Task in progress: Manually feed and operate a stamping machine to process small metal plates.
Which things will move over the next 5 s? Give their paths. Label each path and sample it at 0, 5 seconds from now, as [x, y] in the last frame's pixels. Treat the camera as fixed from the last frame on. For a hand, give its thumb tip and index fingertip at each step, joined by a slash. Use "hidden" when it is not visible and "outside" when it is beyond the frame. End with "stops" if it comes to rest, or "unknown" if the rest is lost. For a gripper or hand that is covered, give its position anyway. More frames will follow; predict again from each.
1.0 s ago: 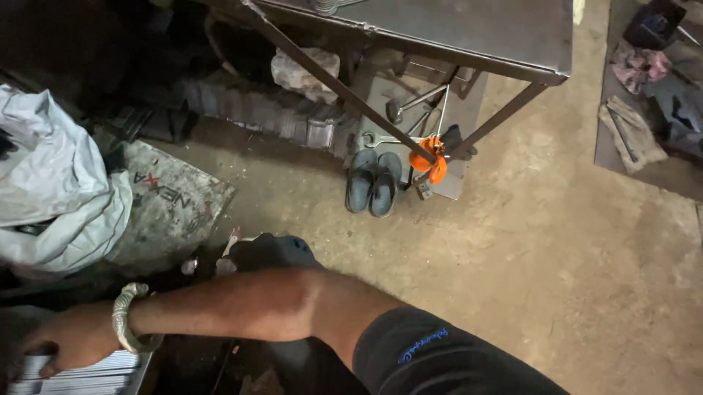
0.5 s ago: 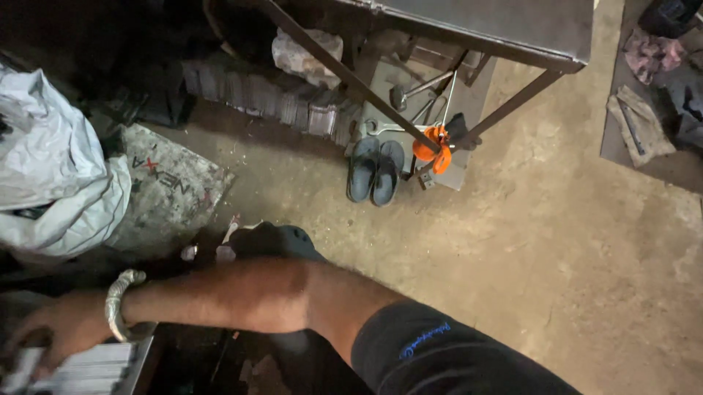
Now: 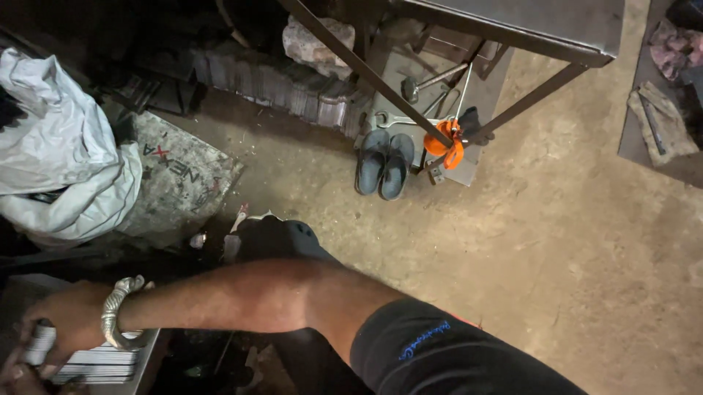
left hand: [3, 343]/[8, 332] outside
right hand: [53, 376]/[26, 341] [390, 134]/[400, 121]

